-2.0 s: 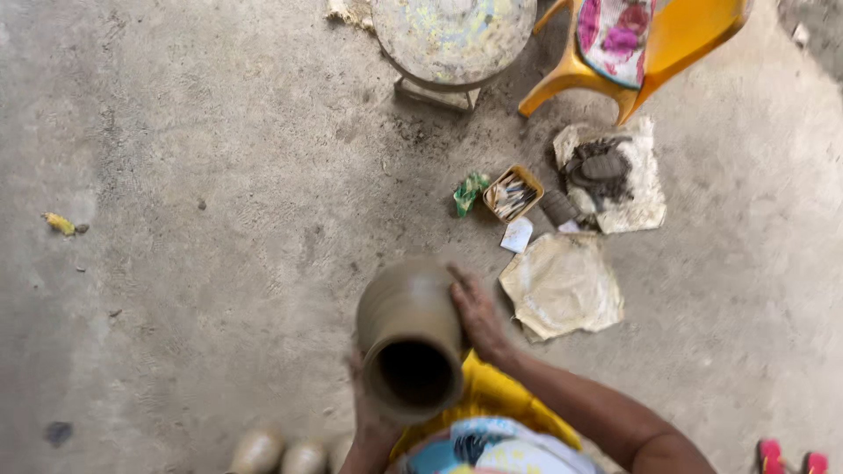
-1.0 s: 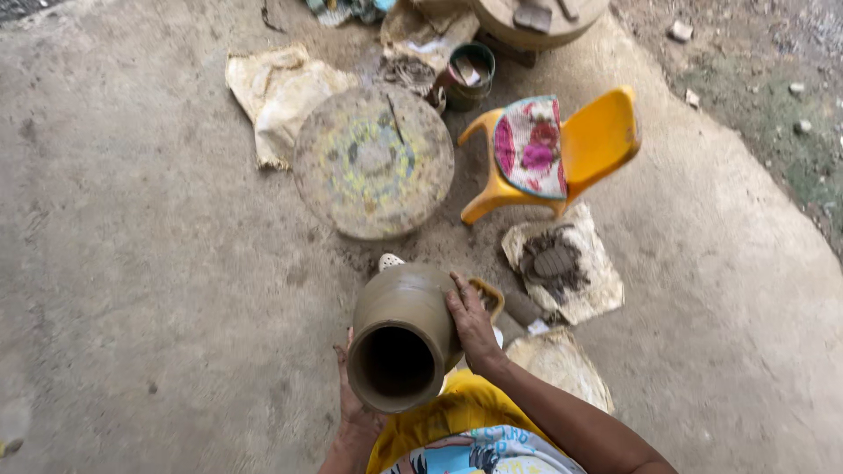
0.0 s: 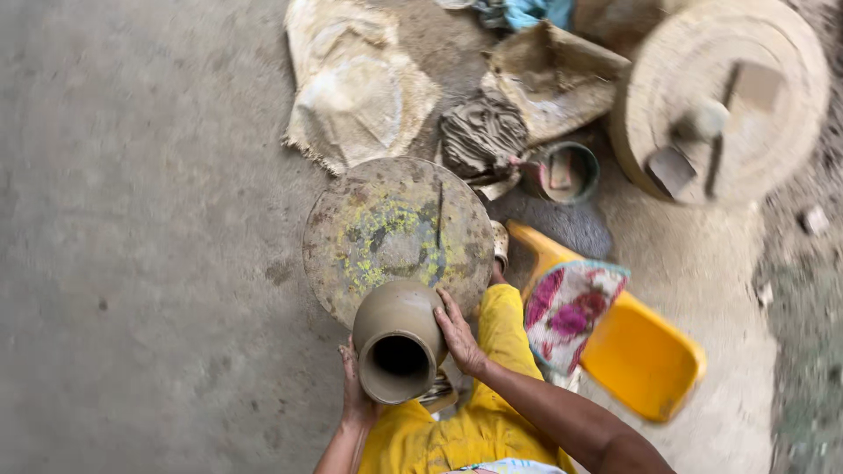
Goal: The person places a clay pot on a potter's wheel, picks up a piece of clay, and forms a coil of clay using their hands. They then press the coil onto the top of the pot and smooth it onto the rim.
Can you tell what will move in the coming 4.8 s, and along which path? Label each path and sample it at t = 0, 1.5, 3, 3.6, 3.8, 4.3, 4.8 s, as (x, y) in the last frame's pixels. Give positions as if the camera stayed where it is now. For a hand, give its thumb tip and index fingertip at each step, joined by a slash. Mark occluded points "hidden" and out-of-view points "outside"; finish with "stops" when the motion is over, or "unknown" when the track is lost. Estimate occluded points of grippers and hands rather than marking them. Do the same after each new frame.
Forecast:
clay pot: (399, 338) (365, 266) (365, 266) (365, 266) (365, 266) (358, 272) (363, 273)
thin dark modelling tool: (439, 215) hidden (396, 413) hidden hidden hidden hidden
left hand: (341, 354)/(362, 335) (353, 332)/(334, 320) (418, 443)/(407, 449) (392, 427)/(383, 435) (364, 382)/(344, 386) (342, 312)/(320, 300) (348, 316)/(321, 317)
right hand: (436, 316)/(439, 295) (430, 215)/(411, 226) (502, 306)/(499, 302) (489, 256)/(483, 254) (436, 234)/(427, 230) (387, 243)/(369, 224) (387, 237)/(368, 213)

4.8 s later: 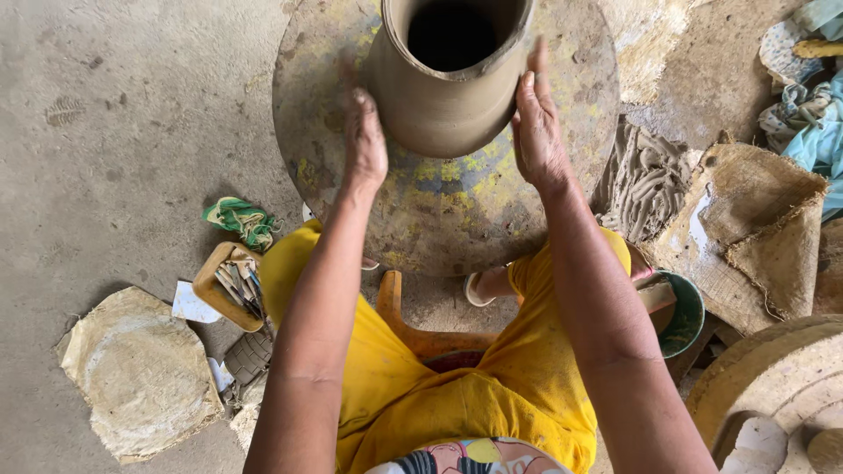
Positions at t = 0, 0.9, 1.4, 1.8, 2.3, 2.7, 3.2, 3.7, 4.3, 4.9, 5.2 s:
clay pot: (448, 72) (440, 56) (440, 56) (440, 56) (432, 68) (435, 61) (435, 56) (433, 60) (419, 96) stops
left hand: (358, 95)/(332, 63) (359, 212)/(328, 230) (311, 175)/(283, 175) (362, 150)/(313, 131) (356, 89)/(354, 56) (356, 67)/(358, 35) (355, 81)/(349, 47) (374, 2)/outside (454, 236)/(453, 210) (459, 247)/(441, 224) (457, 248)/(437, 225)
right hand: (538, 72)/(554, 32) (636, 65)/(604, 51) (631, 65)/(599, 53) (545, 73)/(532, 60) (526, 62)/(510, 37) (526, 68)/(515, 38) (528, 66)/(547, 28) (476, 52)/outside (615, 223)/(632, 193) (586, 169)/(620, 136) (579, 180)/(603, 163)

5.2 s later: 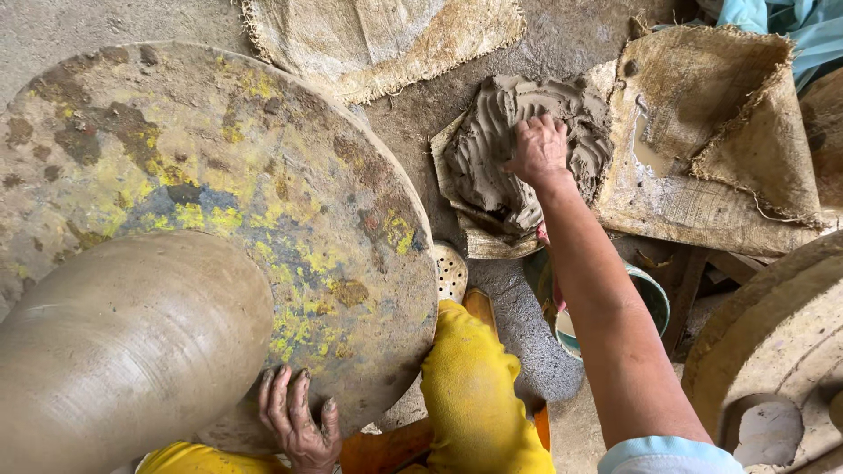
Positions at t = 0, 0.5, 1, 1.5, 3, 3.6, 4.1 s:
lump of clay: hidden hidden (587, 179) (447, 300) (382, 331) (353, 392) (323, 404)
left hand: (331, 399)/(302, 373) (327, 400)/(303, 373) (368, 398)/(339, 375) (471, 300)/(457, 251) (385, 333)/(371, 281) (345, 390)/(337, 333) (311, 405)/(311, 344)
right hand: (500, 170)/(522, 134) (515, 177)/(517, 186) (574, 198)/(571, 183) (516, 204)/(551, 198) (521, 229)/(531, 217) (494, 239)/(513, 213) (497, 251)/(488, 229)

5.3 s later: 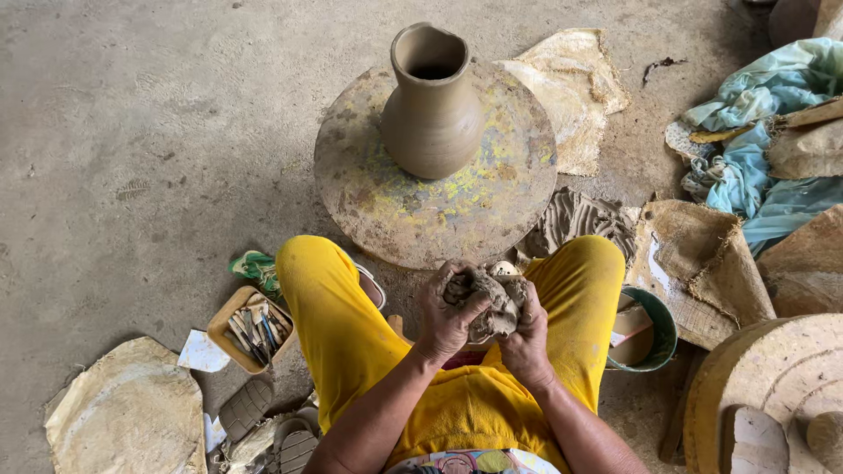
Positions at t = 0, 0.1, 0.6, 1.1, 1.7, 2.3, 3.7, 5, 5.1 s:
lump of clay: (483, 300) (484, 302) (502, 279) (496, 307) (507, 278) (493, 296) (497, 279) (453, 260) (463, 256)
left hand: (489, 296)/(480, 274) (482, 288)/(477, 281) (443, 272)/(441, 237) (499, 313)/(488, 276) (517, 313)/(484, 239) (499, 328)/(473, 252) (459, 272)/(448, 220) (425, 245)/(435, 244) (434, 249)/(443, 251)
right hand: (484, 322)/(497, 279) (483, 316)/(497, 278) (493, 316)/(535, 248) (500, 312)/(503, 290) (515, 284)/(520, 269) (496, 292)/(500, 276) (526, 267)/(527, 254) (453, 290)/(490, 235) (471, 282)/(490, 241)

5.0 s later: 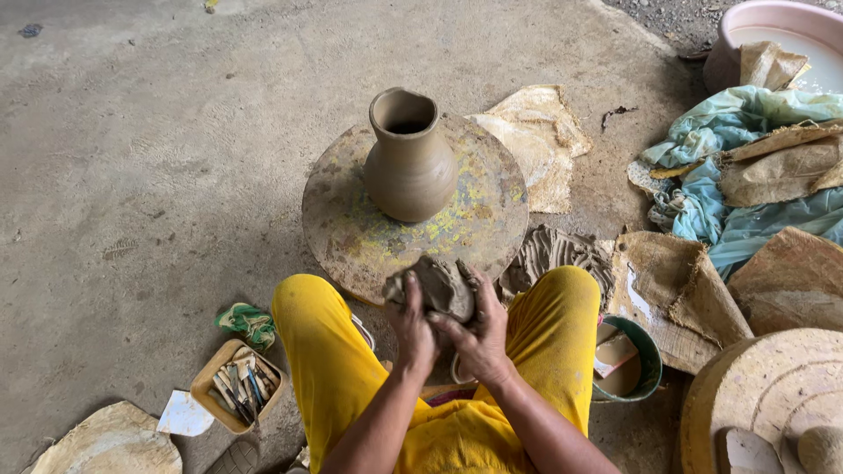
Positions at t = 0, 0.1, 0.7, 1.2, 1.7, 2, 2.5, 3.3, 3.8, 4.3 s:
lump of clay: (433, 288) (442, 285) (454, 308) (434, 292) (463, 297) (455, 306) (449, 311) (459, 298) (446, 313) (447, 297)
left hand: (407, 278)/(416, 276) (415, 281)/(424, 284) (452, 304)/(452, 288) (397, 277)/(414, 268) (467, 331)/(412, 254) (454, 304)/(445, 278) (437, 293)/(440, 287) (382, 291)/(405, 256) (438, 298)/(445, 296) (425, 284)/(436, 280)
right hand: (434, 314)/(465, 262) (451, 307)/(465, 269) (461, 312)/(460, 289) (434, 330)/(455, 271) (475, 288)/(481, 273) (467, 297)/(471, 275) (452, 304)/(449, 272) (476, 298)/(476, 274) (454, 309)/(462, 265) (441, 342)/(466, 268)

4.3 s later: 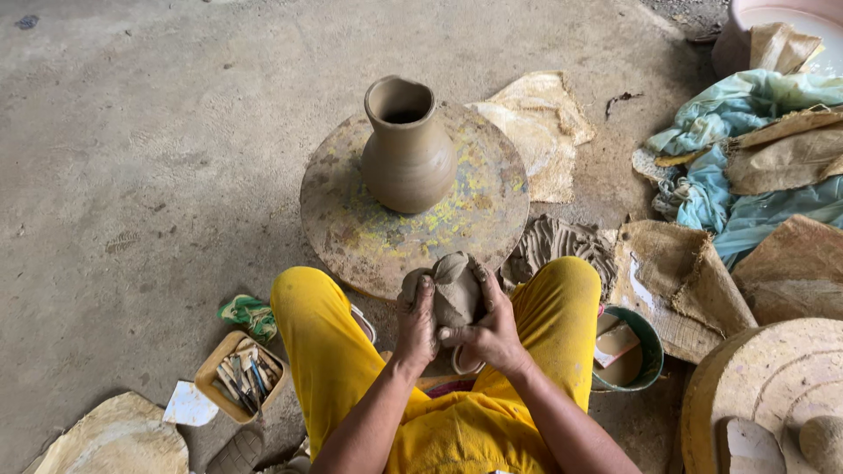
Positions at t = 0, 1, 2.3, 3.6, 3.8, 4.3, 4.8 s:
lump of clay: (445, 292) (461, 315) (455, 311) (453, 289) (435, 276) (441, 294) (460, 288)
left hand: (424, 279)/(434, 275) (422, 294)/(399, 238) (428, 320)/(415, 262) (445, 290)/(442, 280) (429, 286)/(427, 277) (425, 283)/(417, 275) (426, 301)/(408, 249)
right hand: (439, 337)/(465, 262) (461, 299)/(462, 283) (471, 300)/(472, 278) (469, 301)/(493, 251) (446, 323)/(494, 246) (452, 311)/(473, 267) (478, 292)/(486, 283)

